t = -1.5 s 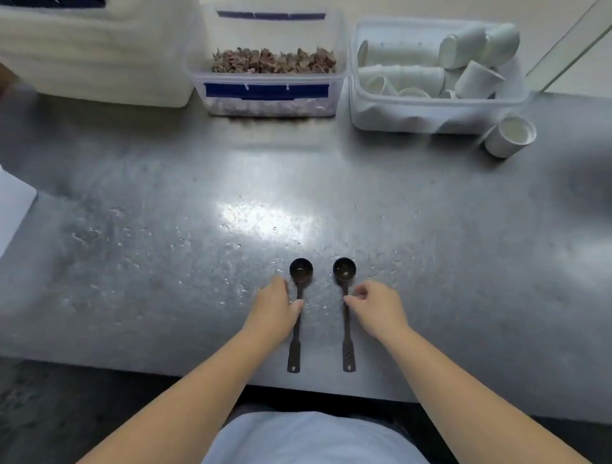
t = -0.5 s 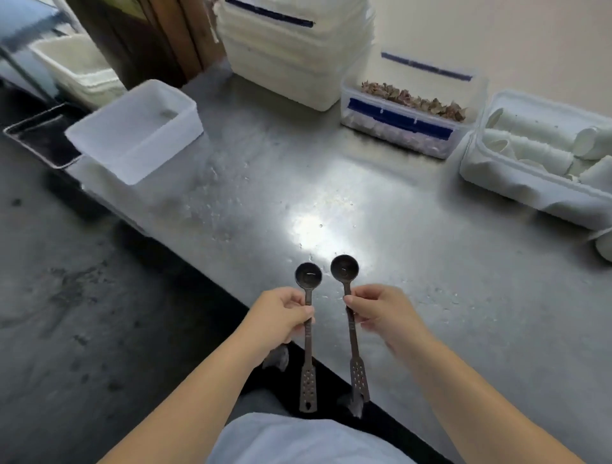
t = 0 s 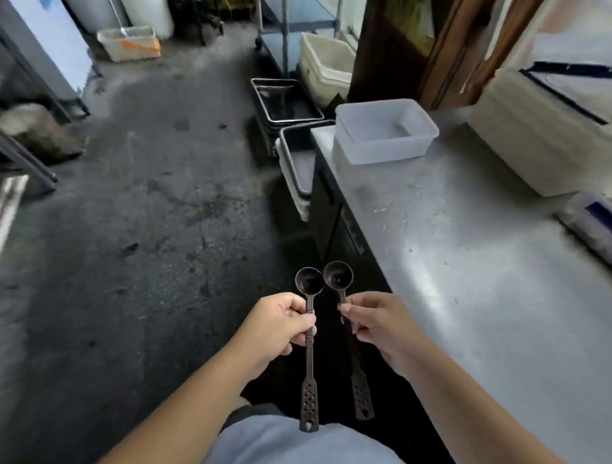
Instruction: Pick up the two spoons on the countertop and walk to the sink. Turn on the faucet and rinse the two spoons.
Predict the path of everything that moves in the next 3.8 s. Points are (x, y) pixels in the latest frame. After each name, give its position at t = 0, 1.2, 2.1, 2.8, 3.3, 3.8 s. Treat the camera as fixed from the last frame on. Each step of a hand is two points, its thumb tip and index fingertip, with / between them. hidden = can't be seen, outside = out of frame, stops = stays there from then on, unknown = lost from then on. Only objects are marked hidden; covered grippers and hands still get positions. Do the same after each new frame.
dark brown long-handled spoon: (310, 347) outside outside outside outside outside
dark brown long-handled spoon: (350, 339) outside outside outside outside outside
left hand: (311, 319)/(313, 319) outside outside outside outside outside
right hand: (339, 309)/(339, 320) outside outside outside outside outside

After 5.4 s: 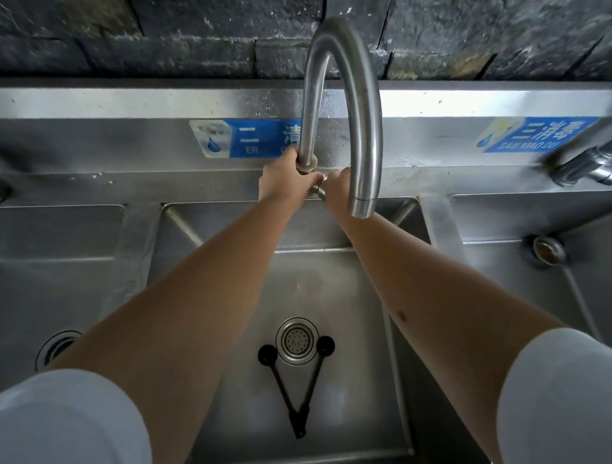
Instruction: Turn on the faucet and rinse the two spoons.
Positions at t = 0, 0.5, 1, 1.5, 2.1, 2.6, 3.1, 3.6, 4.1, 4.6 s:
dark brown long-handled spoon: (312, 385) (312, 385) (312, 384) (323, 389) (360, 414) (370, 400) (374, 354) (300, 320) (293, 329) (410, 338)
left hand: (316, 169)/(307, 158) (316, 275)/(307, 262) (314, 355)/(311, 349) (318, 376)/(323, 373) (339, 353)/(343, 348) (339, 347)/(347, 338) (331, 322)/(319, 298) (257, 312)/(238, 281) (246, 332)/(225, 300) (349, 318)/(344, 292)
right hand: (338, 175)/(335, 180) (319, 265)/(323, 276) (324, 346)/(324, 352) (316, 368)/(323, 380) (337, 382)/(332, 390) (346, 367)/(344, 384) (440, 364)/(404, 364) (345, 326)/(341, 318) (344, 317)/(344, 307) (457, 353)/(459, 338)

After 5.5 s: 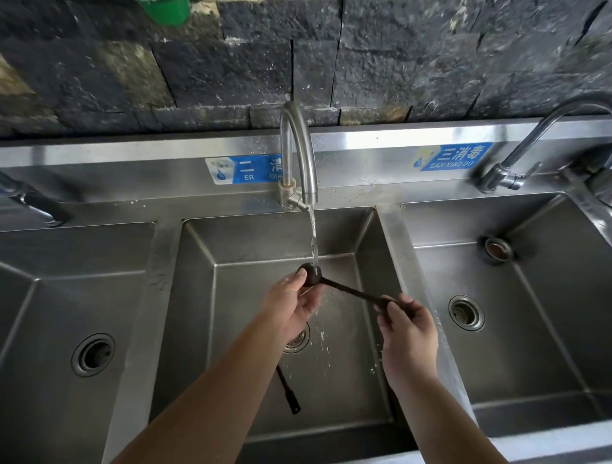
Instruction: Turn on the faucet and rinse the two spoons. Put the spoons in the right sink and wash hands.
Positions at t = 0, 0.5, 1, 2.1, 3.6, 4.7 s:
dark brown long-handled spoon: (354, 292) (310, 265) (250, 264) (374, 338) (466, 360) (466, 358)
left hand: (307, 273)/(312, 274) (265, 260)/(269, 261) (196, 273)/(205, 271) (359, 324)/(361, 329) (476, 359)/(471, 359) (437, 292)/(409, 269)
right hand: (388, 307)/(393, 298) (360, 272)/(351, 268) (303, 255)/(291, 255) (371, 343)/(363, 341) (472, 356)/(476, 354) (427, 295)/(438, 262)

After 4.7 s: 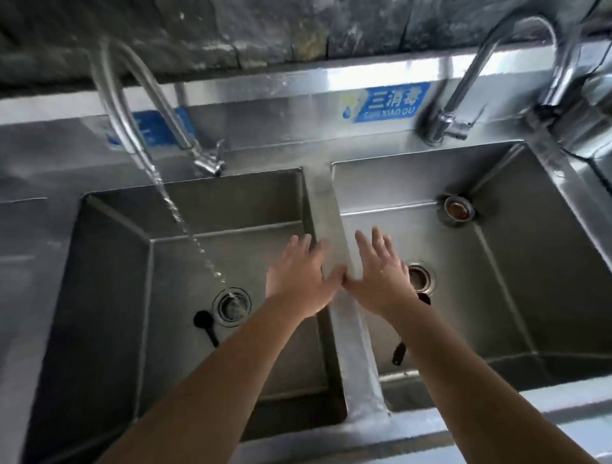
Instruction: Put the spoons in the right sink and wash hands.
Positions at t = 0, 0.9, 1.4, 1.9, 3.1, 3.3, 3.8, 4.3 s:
dark brown long-handled spoon: (216, 344) (212, 339) (235, 328) (248, 315) (201, 261) (173, 257) (169, 252) (248, 255)
left hand: (342, 264)/(325, 238) (207, 331)/(213, 311) (222, 323)/(224, 298) (230, 310)/(234, 291) (165, 266)/(157, 240) (131, 266)/(124, 240) (127, 274)/(118, 241) (200, 264)/(203, 236)
right hand: (338, 266)/(358, 229) (212, 358)/(220, 352) (248, 349)/(243, 346) (270, 336)/(261, 334) (254, 255)/(249, 258) (234, 249)/(219, 250) (237, 242)/(217, 246) (314, 260)/(299, 260)

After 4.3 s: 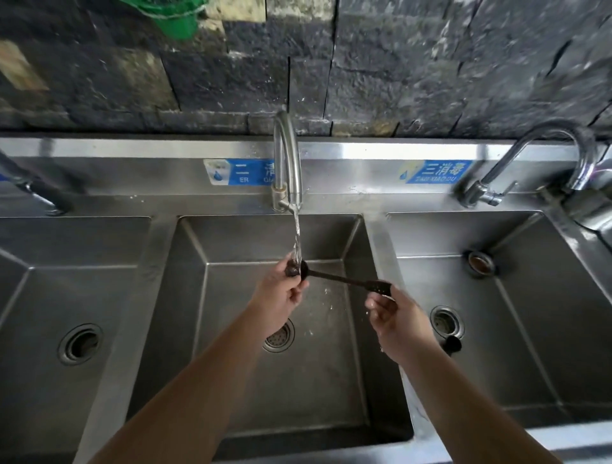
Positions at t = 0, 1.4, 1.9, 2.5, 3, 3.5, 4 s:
dark brown long-handled spoon: (339, 278) (251, 260) (308, 270) (353, 312) (376, 348) (457, 338) (440, 354)
left hand: (302, 282)/(302, 259) (192, 265)/(194, 251) (255, 271)/(259, 256) (309, 303)/(312, 294) (360, 336)/(369, 337) (457, 335)/(471, 339) (443, 351)/(446, 357)
right hand: (390, 288)/(376, 287) (298, 259)/(290, 256) (359, 273)/(351, 269) (395, 337)/(389, 318) (410, 381)/(401, 370) (473, 349)/(472, 346) (446, 343)/(445, 348)

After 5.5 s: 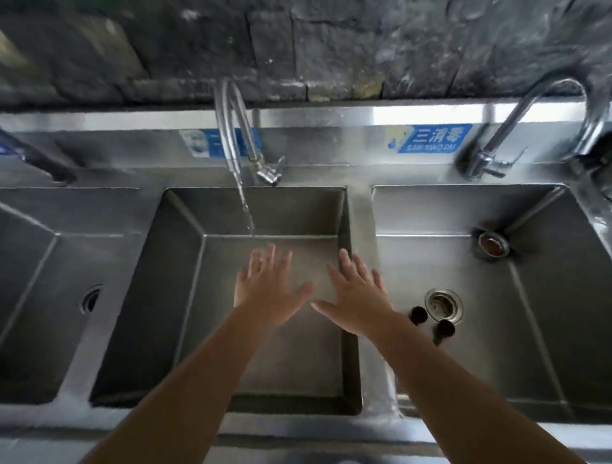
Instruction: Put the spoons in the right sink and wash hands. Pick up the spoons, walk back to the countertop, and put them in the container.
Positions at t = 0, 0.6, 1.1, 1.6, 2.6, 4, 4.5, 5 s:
dark brown long-handled spoon: (415, 320) (415, 320) hidden hidden hidden (410, 345) (417, 326) (439, 295)
dark brown long-handled spoon: (438, 341) (438, 341) (438, 341) (438, 341) (438, 341) (433, 351) (451, 334) (518, 313)
left hand: (311, 281)/(287, 247) (239, 241)/(233, 214) (252, 200)/(253, 156) (253, 196)/(261, 155) (246, 256)/(245, 220) (424, 339)/(414, 333) (428, 315)/(431, 318) (464, 283)/(468, 286)
right hand: (312, 298)/(325, 257) (243, 245)/(260, 218) (258, 204)/(278, 166) (265, 204)/(255, 165) (243, 260)/(264, 216) (436, 348)/(435, 350) (455, 322)/(451, 328) (529, 289)/(507, 285)

